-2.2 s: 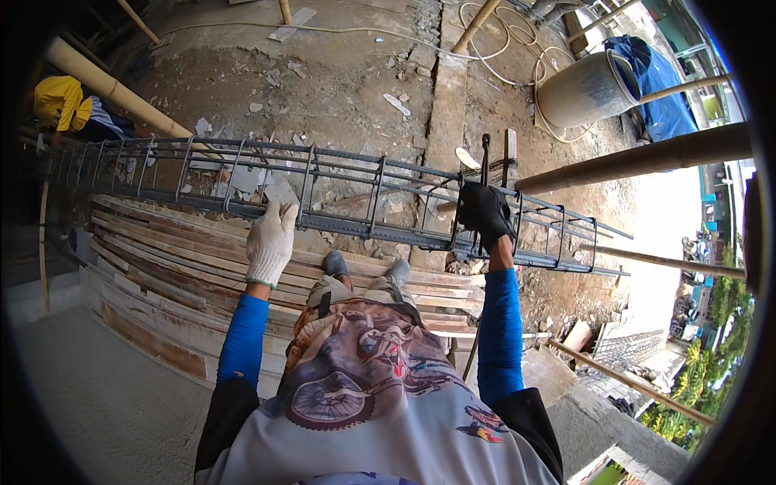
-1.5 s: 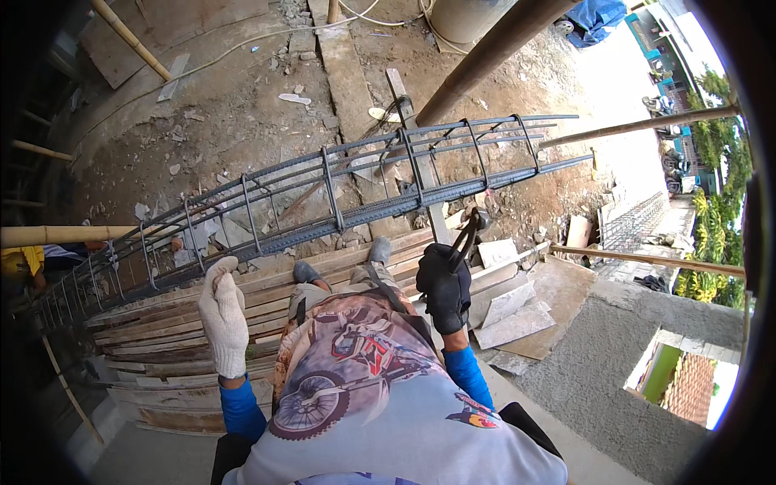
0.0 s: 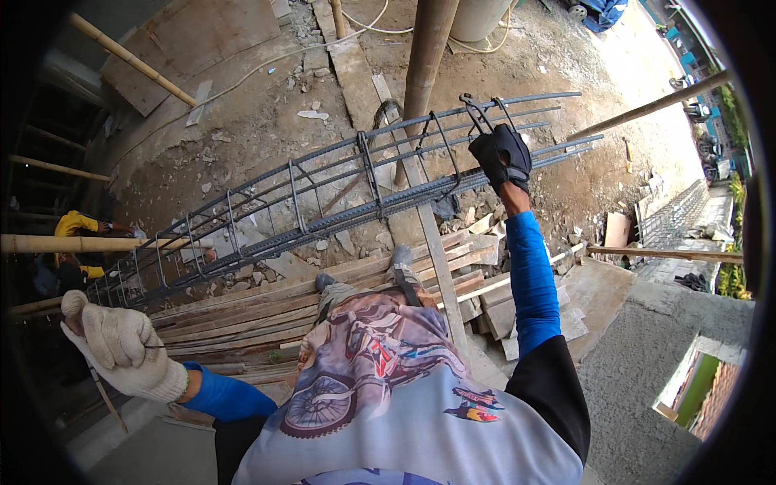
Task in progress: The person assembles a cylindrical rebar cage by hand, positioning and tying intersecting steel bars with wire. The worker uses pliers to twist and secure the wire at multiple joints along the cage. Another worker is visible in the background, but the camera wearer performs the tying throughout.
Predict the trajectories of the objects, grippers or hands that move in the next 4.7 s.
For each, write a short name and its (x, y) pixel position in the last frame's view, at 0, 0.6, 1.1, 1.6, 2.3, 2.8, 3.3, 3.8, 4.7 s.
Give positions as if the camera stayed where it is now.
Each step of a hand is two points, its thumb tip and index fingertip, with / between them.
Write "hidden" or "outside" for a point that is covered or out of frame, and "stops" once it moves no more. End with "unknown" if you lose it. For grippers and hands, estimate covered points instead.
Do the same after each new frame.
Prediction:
long-handled steel pliers: (481, 125) (484, 143) stops
thin tie wire: (155, 347) hidden hidden hidden hidden hidden (368, 223) (405, 185) hidden
left hand: (65, 317)/(74, 320) (225, 188)/(287, 163) (283, 140)/(365, 141) (220, 140)/(274, 148) (159, 183)/(173, 163) (208, 155)/(231, 158) (265, 117)/(298, 125) (280, 85)/(312, 83) (223, 130)/(260, 119)
right hand: (481, 140)/(494, 145) (423, 290)/(424, 248) (427, 343)/(417, 323) (380, 337)/(369, 327) (327, 302)/(335, 288) (366, 324)/(348, 300) (407, 275)/(397, 257) (444, 246)/(443, 234) (420, 277)/(417, 263)

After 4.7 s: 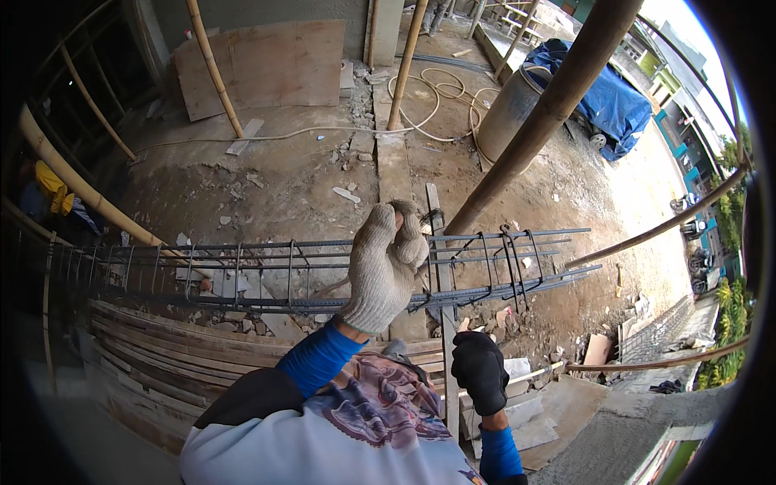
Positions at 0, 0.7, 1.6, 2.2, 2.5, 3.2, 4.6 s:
long steel rebar cage: (261, 276) (261, 276) (261, 276) (261, 276) (261, 276) (261, 276) (150, 270)
thin tie wire: hidden hidden (359, 296) (433, 299) (425, 303) hidden hidden
left hand: (379, 204)/(406, 208) (332, 213)/(363, 213) (286, 180)/(310, 178) (298, 164)/(325, 168) (331, 153)/(358, 157) (400, 267)/(415, 276) (123, 280)/(125, 278)
right hand: (455, 360)/(455, 349) (421, 382)/(423, 371) (437, 390)/(437, 375) (502, 381)/(492, 379) (476, 389)/(467, 378) (437, 382)/(439, 358) (189, 292)/(191, 286)

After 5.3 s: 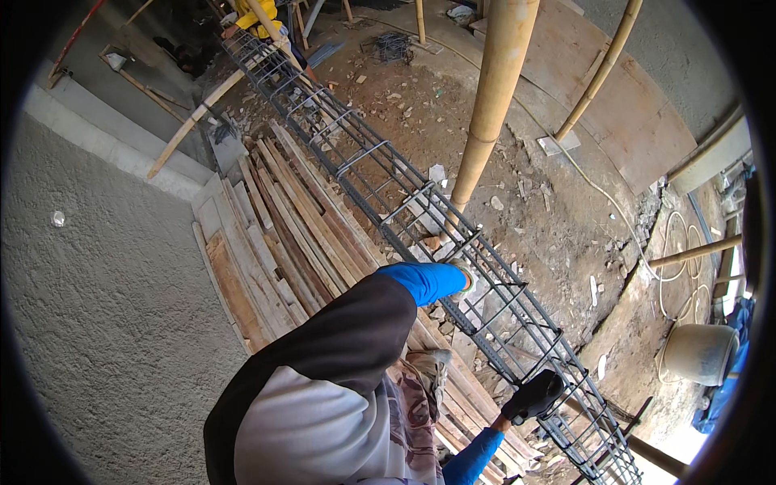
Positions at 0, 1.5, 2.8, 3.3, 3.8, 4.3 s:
long steel rebar cage: (406, 212) (440, 251) (466, 277) (419, 230) (429, 239) (457, 249)
left hand: (456, 295)/(458, 287) (478, 304)/(465, 283) (498, 301)/(478, 292) (471, 257)/(474, 247) (464, 262)/(440, 259) (464, 245)/(442, 238)
right hand: (547, 375)/(555, 376) (508, 343)/(517, 340) (512, 317)/(513, 316) (512, 331)/(517, 331) (520, 338)/(525, 343) (523, 320)/(526, 321)

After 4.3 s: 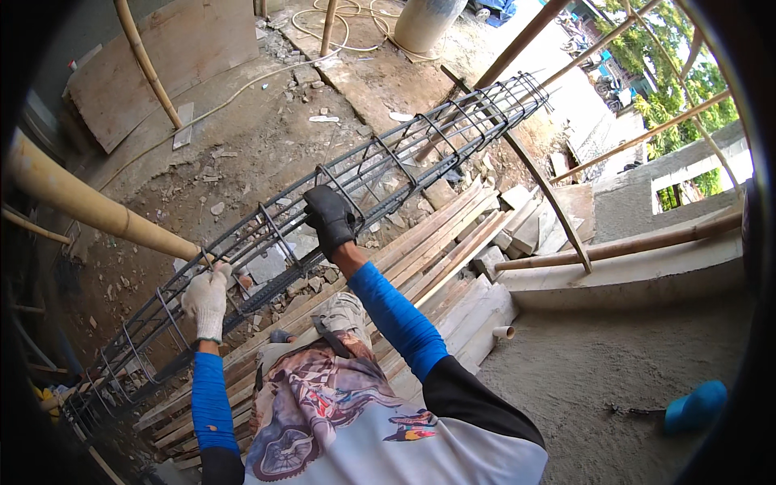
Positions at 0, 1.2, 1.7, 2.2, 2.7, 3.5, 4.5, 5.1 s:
long steel rebar cage: (242, 264) (276, 248) (336, 263) (333, 283) (236, 287) (162, 333) (153, 335) (152, 325)
long-handled steel pliers: (495, 112) (495, 112) (536, 95) (538, 96) (447, 144) (332, 205) (310, 225) (310, 225)
thin tie wire: hidden (543, 121) hidden hidden hidden hidden (270, 285) (263, 298)
left hand: (222, 265)/(217, 285) (195, 284)/(211, 312) (177, 314)/(187, 335) (177, 322)/(188, 344) (220, 281)/(226, 308) (233, 252)/(241, 282) (227, 259)/(237, 282) (231, 266)/(235, 278)
right hand: (306, 208)/(307, 205) (538, 142)/(536, 146) (548, 109)/(552, 105) (551, 111)/(554, 113) (466, 178)/(472, 179) (360, 256)/(364, 259) (249, 331)/(252, 332) (265, 343)/(273, 336)

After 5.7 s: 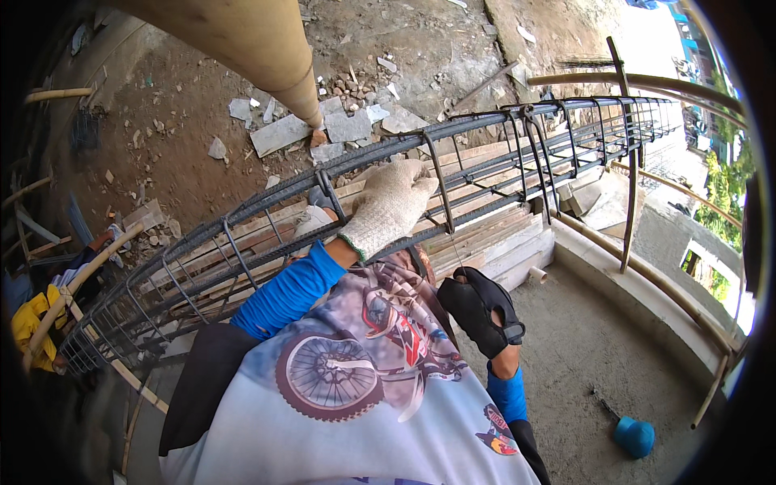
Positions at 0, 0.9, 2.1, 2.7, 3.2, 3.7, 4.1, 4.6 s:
thin tie wire: (458, 252) (438, 229) (429, 185) (447, 238) (451, 245) (447, 235) (435, 218) (439, 197)
left hand: (433, 181)/(420, 184) (418, 187)/(421, 192) (424, 189)/(428, 188) (424, 190)/(414, 201) (427, 194)/(416, 209) (421, 169)/(427, 186) (415, 163)/(420, 179) (422, 179)/(423, 185)
right hand: (457, 292)/(456, 279) (440, 259)/(452, 258) (457, 187)/(460, 167) (428, 173)/(426, 154) (428, 173)/(425, 153) (457, 186)/(449, 175) (448, 186)/(442, 173) (470, 208)/(460, 197)

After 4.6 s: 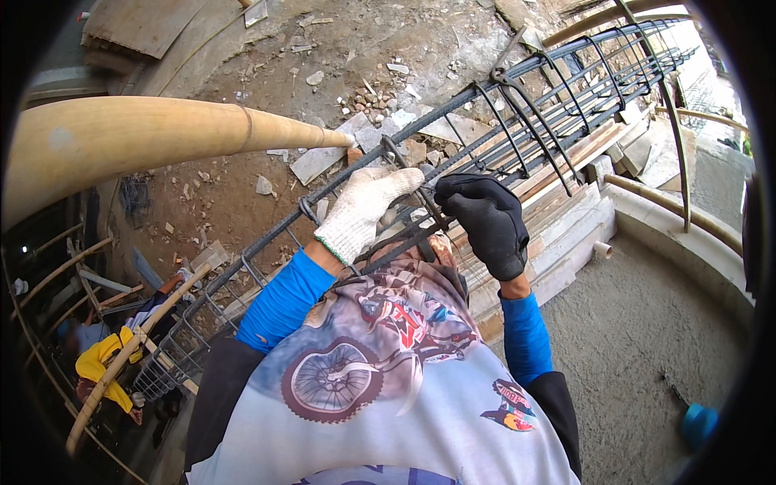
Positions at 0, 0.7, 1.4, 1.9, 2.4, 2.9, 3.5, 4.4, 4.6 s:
thin tie wire: (429, 192) (426, 201) (429, 200) (417, 192) (417, 198) (423, 195) (459, 246) (460, 245) (451, 245)
left hand: (412, 177)/(416, 183) (419, 179)/(415, 189) (418, 183)/(417, 184) (396, 167)/(408, 180) (399, 171)/(410, 185) (400, 177)/(416, 185) (399, 173)/(414, 177) (406, 174)/(418, 185) (419, 177)/(426, 184)
right hand: (458, 196)/(449, 187) (429, 243)/(450, 205) (441, 232)/(421, 216) (430, 208)/(419, 212) (432, 222)/(436, 219) (450, 217)/(443, 189) (453, 172)/(440, 151) (438, 198)/(432, 188) (432, 210)/(428, 194)

